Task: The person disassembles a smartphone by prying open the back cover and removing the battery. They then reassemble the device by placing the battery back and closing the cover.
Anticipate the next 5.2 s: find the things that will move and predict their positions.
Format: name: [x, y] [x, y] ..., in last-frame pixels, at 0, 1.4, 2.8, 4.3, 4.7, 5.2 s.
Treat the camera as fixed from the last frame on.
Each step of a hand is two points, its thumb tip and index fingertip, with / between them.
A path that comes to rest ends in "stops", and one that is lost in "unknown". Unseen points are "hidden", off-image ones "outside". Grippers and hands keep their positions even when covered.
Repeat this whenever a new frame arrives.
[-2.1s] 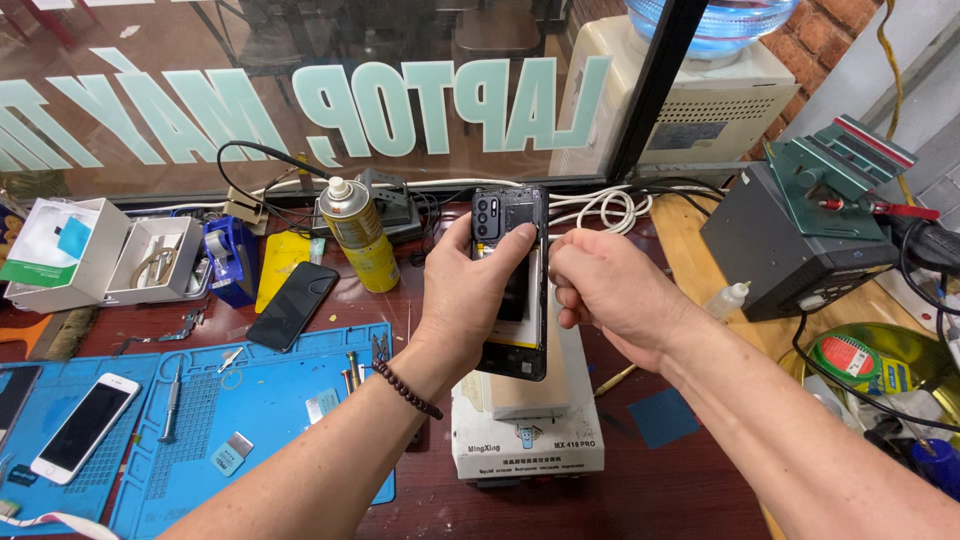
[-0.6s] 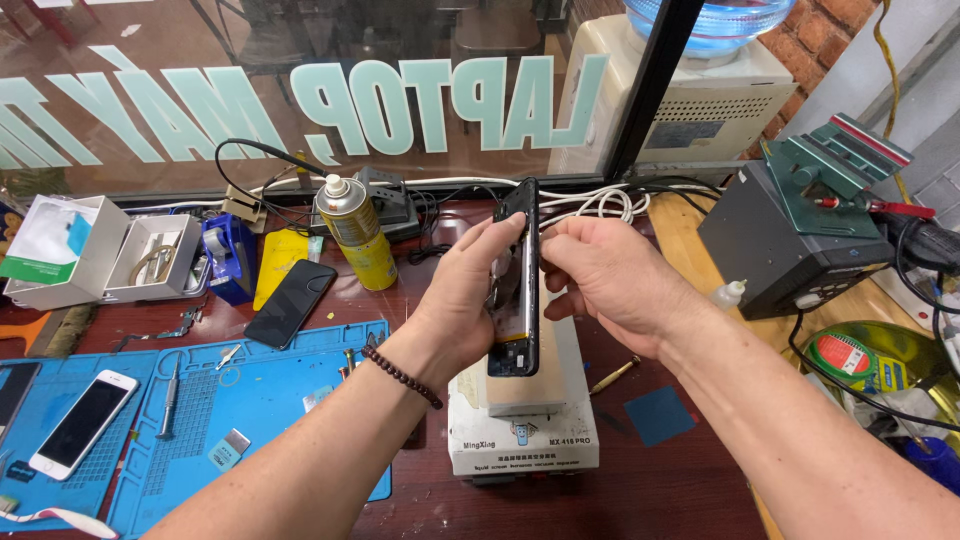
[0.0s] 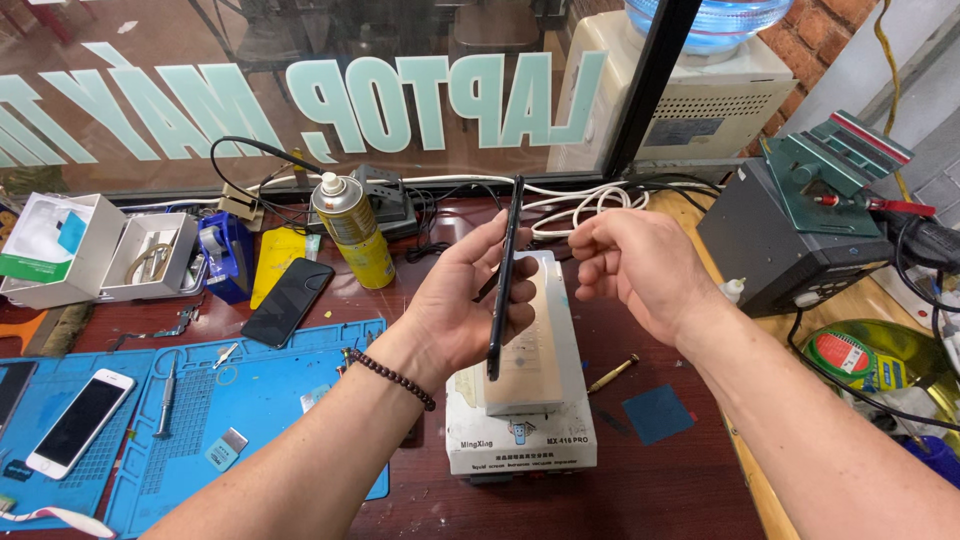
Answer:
black smartphone with open back: [506, 279] [513, 266] [512, 256] [497, 252] [482, 256] [486, 263]
small SIM card tray: hidden hidden hidden [514, 248] [575, 230] [638, 273]
left hand: [503, 212]/[526, 234] [511, 238]/[513, 219] [515, 223]/[537, 197] [492, 219]/[493, 209] [461, 224]/[512, 230] [460, 228]/[519, 231]
right hand: [598, 228]/[578, 239] [532, 238]/[526, 225] [518, 228]/[529, 218] [532, 240]/[534, 199] [582, 225]/[584, 209] [639, 262]/[645, 275]

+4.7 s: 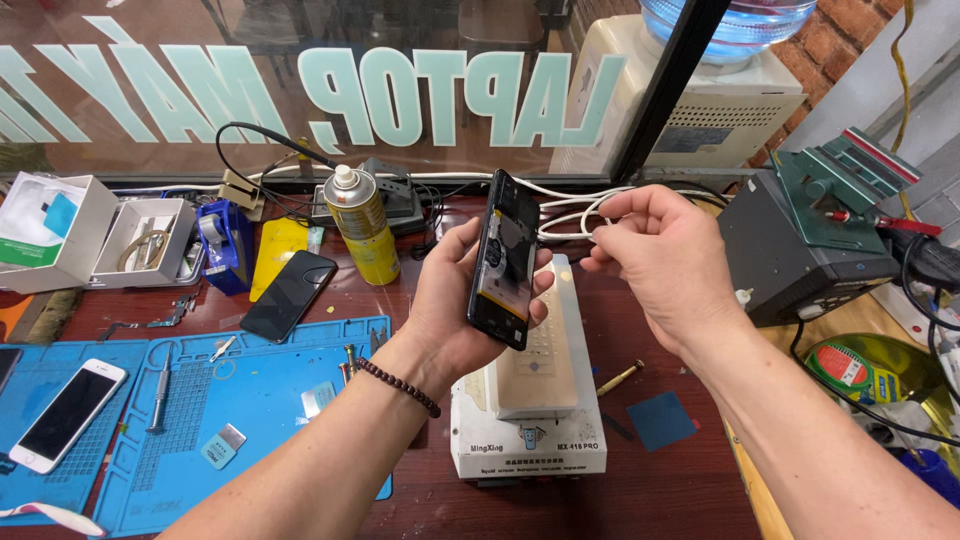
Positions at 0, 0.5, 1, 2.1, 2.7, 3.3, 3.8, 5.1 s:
black smartphone with open back: [504, 260] [510, 267] [529, 284] [526, 329] stops
gold precision screwdriver: [618, 378] [618, 378] [618, 378] [608, 383] [637, 301] [523, 262] [593, 245] [550, 196]
small SIM card tray: [593, 235] [642, 279] hidden [661, 320] stops
left hand: [473, 224]/[524, 231] [473, 228]/[533, 233] [484, 258]/[519, 260] [512, 339]/[486, 293] [494, 346]/[469, 297] [478, 315]/[480, 308] [487, 312]/[482, 312] [486, 257]/[488, 248]
right hand: [596, 230]/[598, 214] [644, 268]/[648, 281] [635, 292]/[632, 276] [607, 352]/[623, 357] [641, 285]/[642, 291] [533, 250]/[529, 252] [595, 243]/[597, 238] [540, 209]/[595, 137]

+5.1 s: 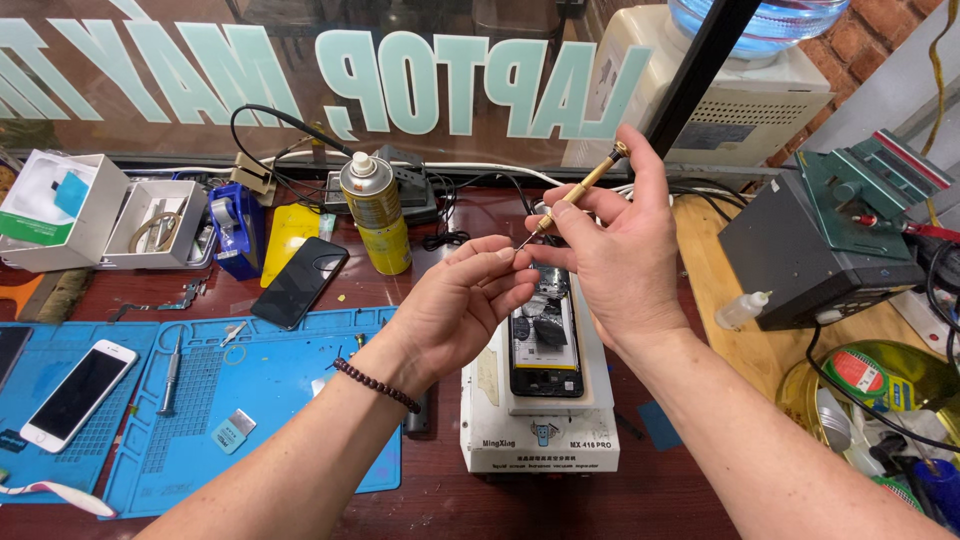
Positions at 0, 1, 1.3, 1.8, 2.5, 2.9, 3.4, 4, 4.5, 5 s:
gold precision screwdriver: [576, 191] [558, 188] [540, 204] [527, 216] [530, 217] [531, 221] [526, 234] [520, 230] [524, 239] [556, 210]
left hand: [501, 250]/[502, 241] [511, 246]/[509, 233] [475, 279]/[518, 204] [482, 296]/[506, 211] [478, 306]/[487, 290] [496, 323]/[496, 312] [501, 317]/[502, 315] [489, 293]/[483, 277] [484, 264]/[480, 250] [482, 242]/[493, 226]
right hand: [561, 203]/[619, 131] [543, 204]/[580, 129] [526, 229]/[544, 168] [521, 242]/[524, 181] [515, 224]/[516, 201] [526, 229]/[511, 216] [519, 229]/[517, 211] [510, 227]/[504, 213] [521, 234]/[506, 214] [555, 195]/[553, 160]

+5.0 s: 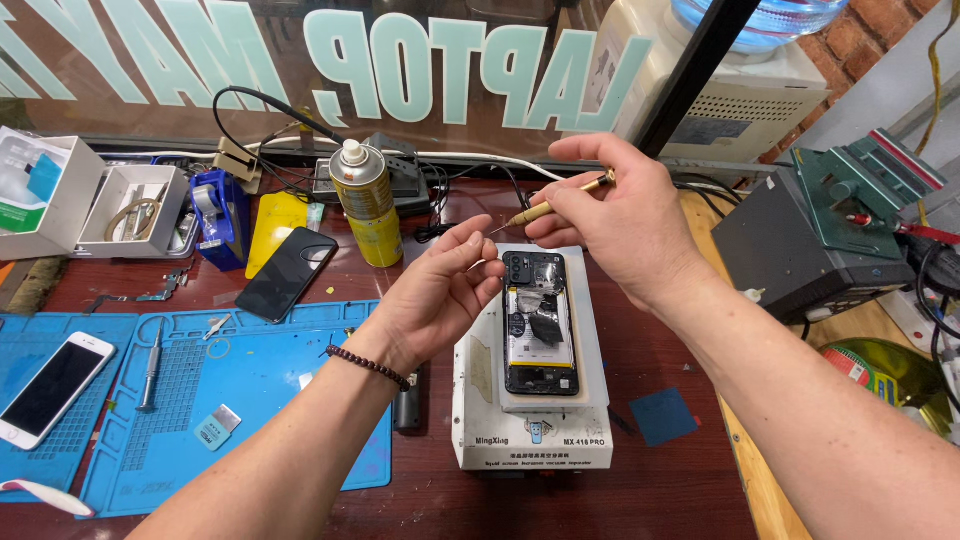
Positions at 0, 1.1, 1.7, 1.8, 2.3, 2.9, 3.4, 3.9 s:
gold precision screwdriver: [552, 204] [542, 219] [545, 246] [545, 245] [538, 251] stops
left hand: [476, 236]/[487, 220] [492, 244]/[502, 233] [503, 295]/[499, 275] [504, 295]/[501, 275] [485, 297]/[489, 282] [508, 289]/[498, 283] stops
right hand: [552, 189]/[550, 153] [539, 206]/[528, 176] [541, 243]/[531, 216] [541, 242]/[530, 216] [540, 243]/[528, 215] [546, 251]/[535, 218] stops

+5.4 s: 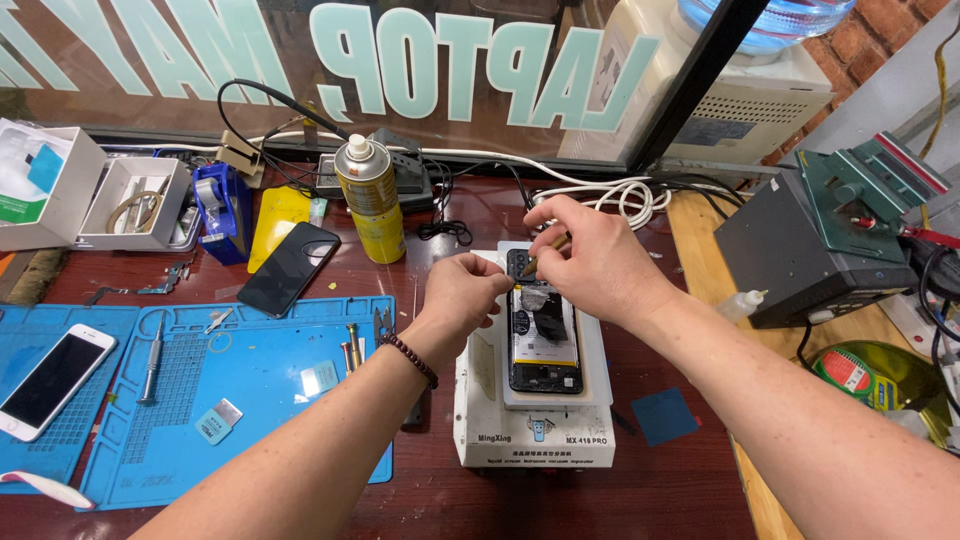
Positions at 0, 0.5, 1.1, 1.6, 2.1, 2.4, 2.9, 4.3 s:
gold precision screwdriver: [545, 255] [534, 243] hidden hidden [558, 226] [602, 209] [604, 213] [599, 225]
left hand: [511, 281]/[504, 283] [473, 311]/[483, 299] [486, 311]/[488, 312] [487, 314]/[481, 316] [480, 275]/[470, 256] [492, 232]/[492, 213] [512, 221]/[527, 208] [545, 257]/[545, 209]
right hand: [544, 249]/[534, 224] [522, 245]/[514, 228] [522, 245]/[515, 226] [529, 246]/[520, 228] [554, 222]/[545, 194] [607, 193]/[606, 174] [610, 197]/[614, 169] [596, 219]/[591, 196]

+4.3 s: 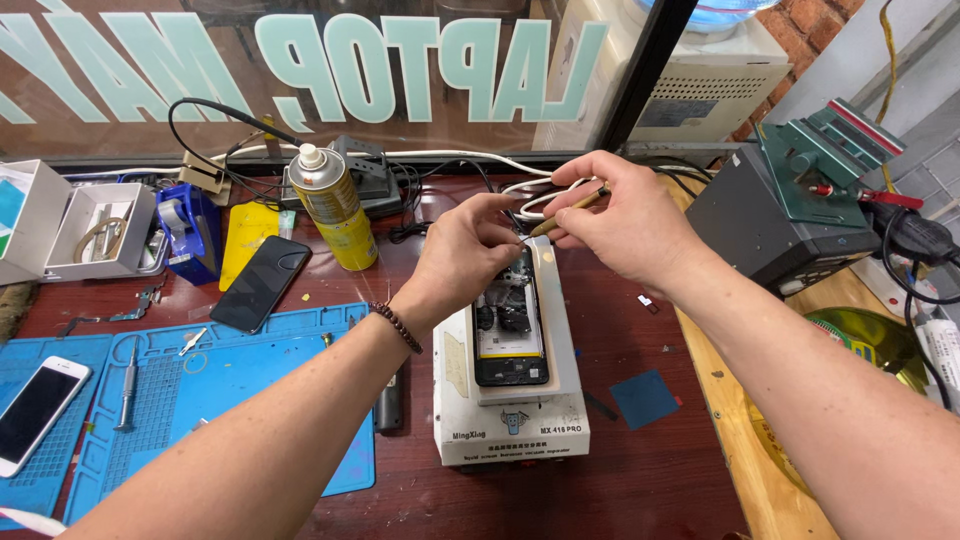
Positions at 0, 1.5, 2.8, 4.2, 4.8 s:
gold precision screwdriver: [564, 214] [570, 238] [546, 222] hidden [567, 227]
left hand: [516, 251]/[513, 203] [493, 277]/[516, 264] [457, 248]/[471, 230] [468, 315]/[473, 307] [457, 299]/[457, 296]
right hand: [560, 208]/[554, 186] [561, 230]/[562, 203] [534, 230]/[537, 206] [531, 231]/[539, 209] [563, 217]/[568, 198]

